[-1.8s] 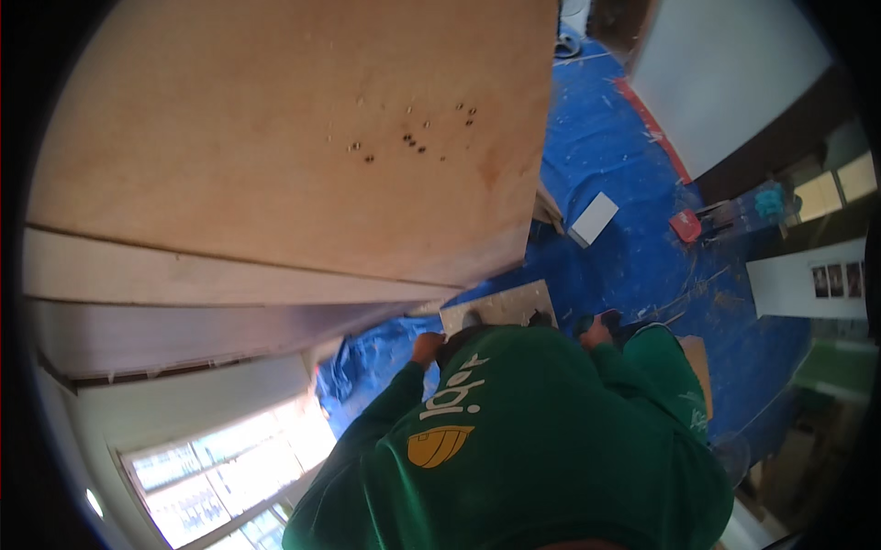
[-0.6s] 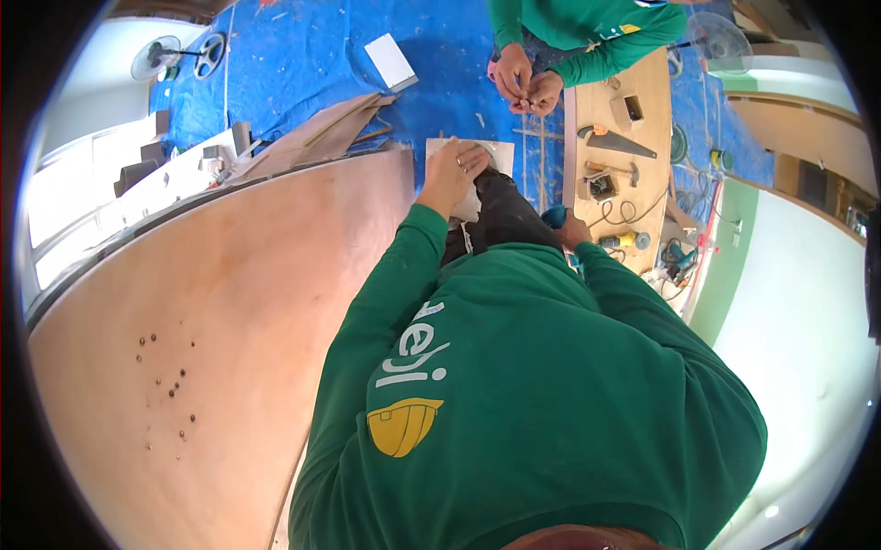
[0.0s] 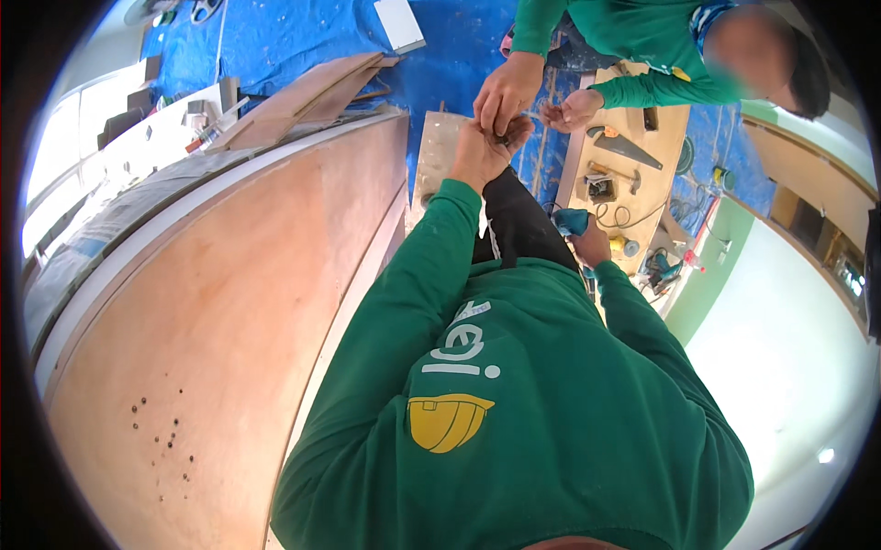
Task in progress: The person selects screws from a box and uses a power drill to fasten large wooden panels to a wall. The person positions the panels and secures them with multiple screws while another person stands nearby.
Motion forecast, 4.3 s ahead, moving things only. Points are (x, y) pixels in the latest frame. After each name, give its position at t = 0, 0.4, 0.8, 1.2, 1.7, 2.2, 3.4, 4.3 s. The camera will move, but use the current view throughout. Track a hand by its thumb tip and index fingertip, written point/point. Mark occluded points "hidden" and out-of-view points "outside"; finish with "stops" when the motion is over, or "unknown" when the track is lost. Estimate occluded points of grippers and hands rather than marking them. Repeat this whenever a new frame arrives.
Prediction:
teal power drill: (570, 220) (562, 187) (532, 145) (540, 173) (460, 177) (406, 205) (471, 165) (468, 163)
handful of black screws: (504, 133) (455, 135) (397, 191) (375, 240) (356, 250) (369, 279) (386, 273) hidden
left hand: (484, 112)/(511, 107) (439, 117)/(473, 116) (391, 171)/(406, 160) (365, 221)/(368, 206) (341, 228)/(343, 202) (365, 254)/(363, 237) (371, 251)/(370, 237) (416, 256)/(417, 246)
right hand: (570, 236)/(586, 219) (565, 205)/(579, 176) (543, 168)/(552, 127) (566, 233)/(558, 164) (505, 221)/(491, 149) (457, 222)/(422, 173) (523, 188)/(483, 134) (510, 199)/(478, 119)

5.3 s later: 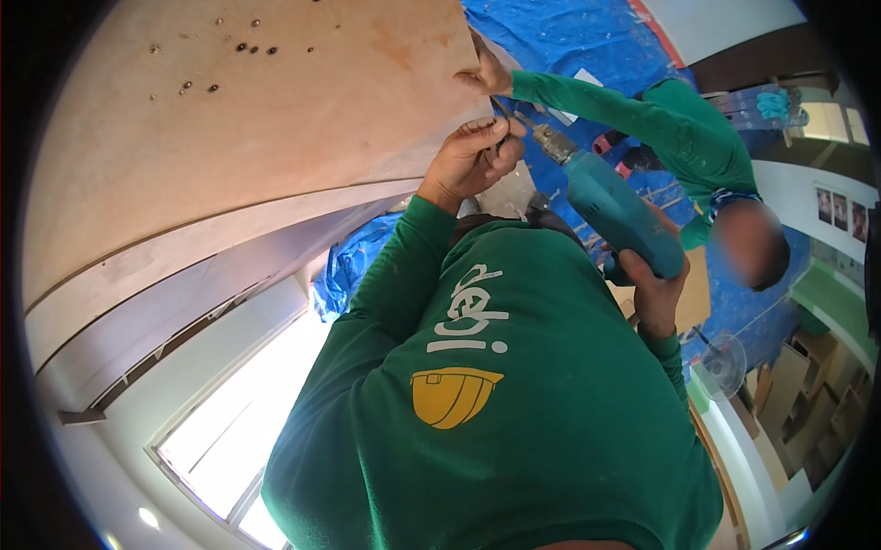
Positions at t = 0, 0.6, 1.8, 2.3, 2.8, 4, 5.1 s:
teal power drill: (615, 209) (612, 221) (538, 197) (522, 179) (520, 172) (515, 175) (511, 172)
black screw: (498, 107) (509, 104) (490, 125) (480, 105) (481, 100) (505, 102) (505, 100)
left hand: (498, 121)/(513, 139) (511, 106)/(534, 108) (489, 130)/(498, 139) (479, 109)/(485, 119) (479, 103)/(486, 113) (511, 144)/(509, 172) (504, 142)/(503, 172)
right hand: (623, 255)/(640, 204) (616, 265)/(639, 217) (532, 229)/(556, 200) (512, 203)/(540, 178) (511, 195)/(537, 171) stops

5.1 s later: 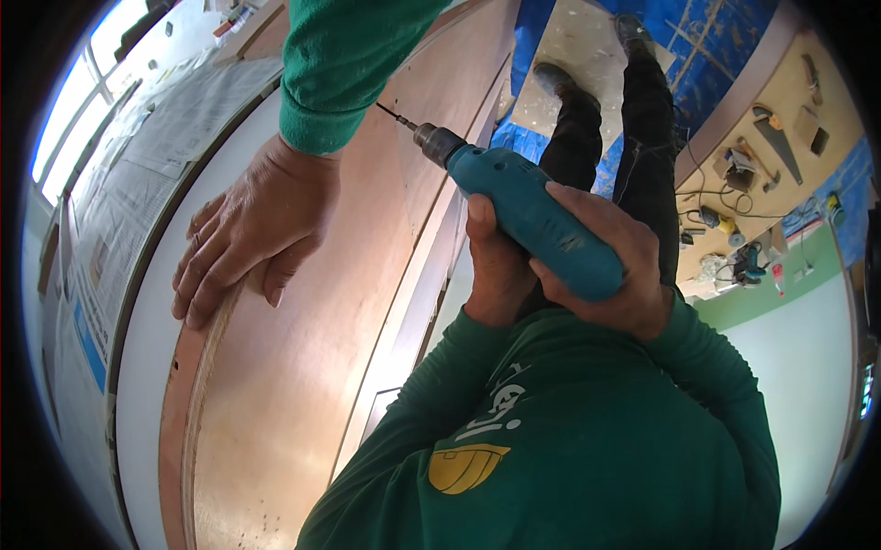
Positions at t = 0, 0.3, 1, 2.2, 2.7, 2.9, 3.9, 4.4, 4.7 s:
teal power drill: (529, 214) (520, 213) (504, 197) (667, 208) (668, 208) (665, 207) outside outside outside
handful of black screws: hidden hidden hidden hidden hidden hidden (359, 450) outside outside
black screw: hidden hidden hidden hidden hidden hidden (323, 454) outside outside
left hand: (460, 202)/(527, 172) (448, 199)/(520, 172) (429, 180)/(496, 156) (492, 248)/(512, 245) (534, 260)/(561, 238) (540, 256)/(562, 238) (289, 444)/(304, 448) outside outside
right hand: (544, 267)/(555, 187) (536, 262)/(547, 185) (522, 245)/(526, 163) (680, 249)/(684, 188) (689, 250)/(677, 173) (687, 253)/(672, 172) outside unknown

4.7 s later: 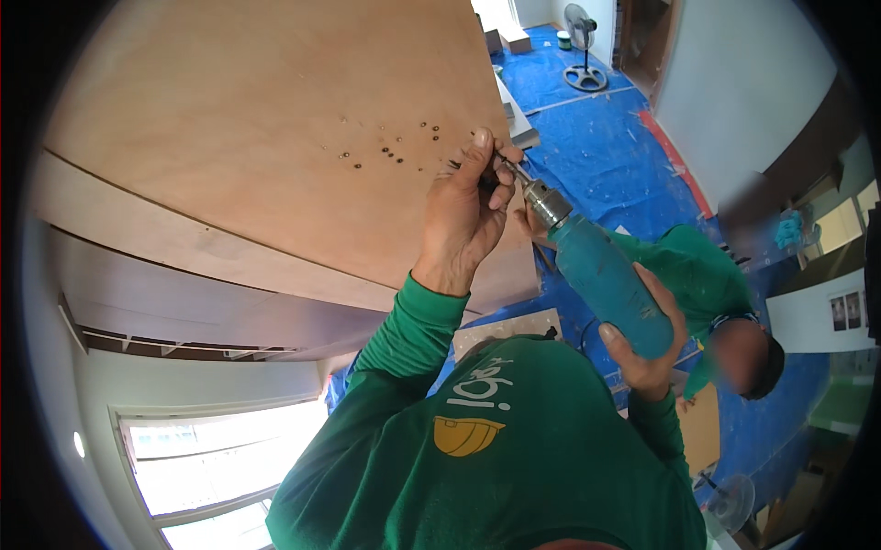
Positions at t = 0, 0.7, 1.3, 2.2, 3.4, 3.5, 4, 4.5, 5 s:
teal power drill: (606, 278) (672, 167) hidden hidden hidden hidden hidden hidden hidden
black screw: (493, 150) outside hidden hidden hidden hidden hidden hidden hidden
right hand: (609, 332)/(641, 267) (627, 279)/(748, 170) unknown

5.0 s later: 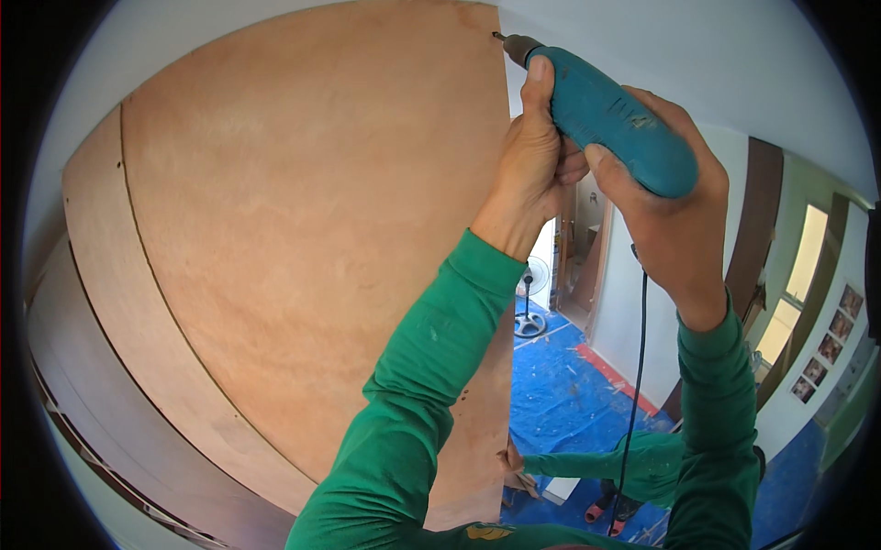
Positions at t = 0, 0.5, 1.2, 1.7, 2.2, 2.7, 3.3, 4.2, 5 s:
teal power drill: (603, 118) (605, 122) (620, 451) (585, 508) (577, 516) (577, 520) (587, 519) (589, 512) (568, 510)
black screw: hidden hidden hidden hidden hidden (486, 523) (493, 504) (503, 473) (506, 457)
left hand: (524, 57)/(580, 116) (526, 79)/(577, 124) (485, 547)/(469, 517) outside outside (493, 525)/(500, 524) (488, 506)/(502, 512) (499, 466)/(504, 474) (504, 460)/(510, 469)
right hand: (601, 155)/(622, 103) (610, 165)/(636, 105) (636, 482)/(651, 435) (596, 525)/(596, 497) (588, 532)/(588, 505) (586, 535)/(588, 508) (596, 535)/(600, 509) (596, 531)/(603, 500) (572, 534)/(585, 498)

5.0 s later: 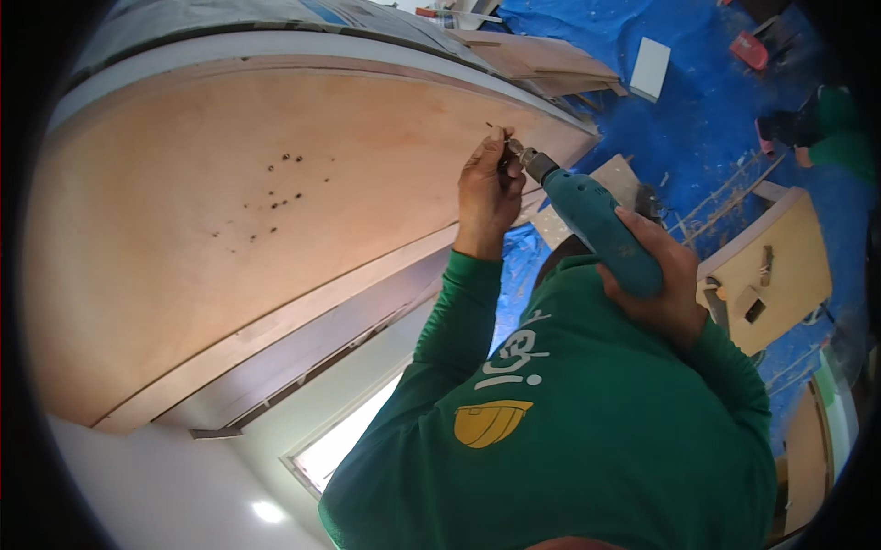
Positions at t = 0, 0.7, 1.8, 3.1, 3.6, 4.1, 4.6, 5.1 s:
teal power drill: (596, 227) (540, 227) (537, 231) (531, 224) (526, 219) (520, 210) (542, 211) (603, 221)
black screw: (491, 126) (454, 103) (457, 106) (460, 105) (460, 104) (461, 102) (454, 92) hidden
left hand: (489, 133)/(507, 140) (449, 114)/(469, 116) (492, 177)/(536, 180) (491, 219)/(576, 204) (543, 215)/(574, 201) (544, 209)/(572, 202) (483, 169)/(525, 184) (523, 212)/(536, 201)
right hand: (608, 271)/(621, 206) (548, 277)/(568, 205) (535, 280)/(559, 207) (535, 274)/(547, 196) (530, 264)/(534, 185) (525, 251)/(526, 174) (550, 255)/(565, 190) (611, 259)/(622, 210)

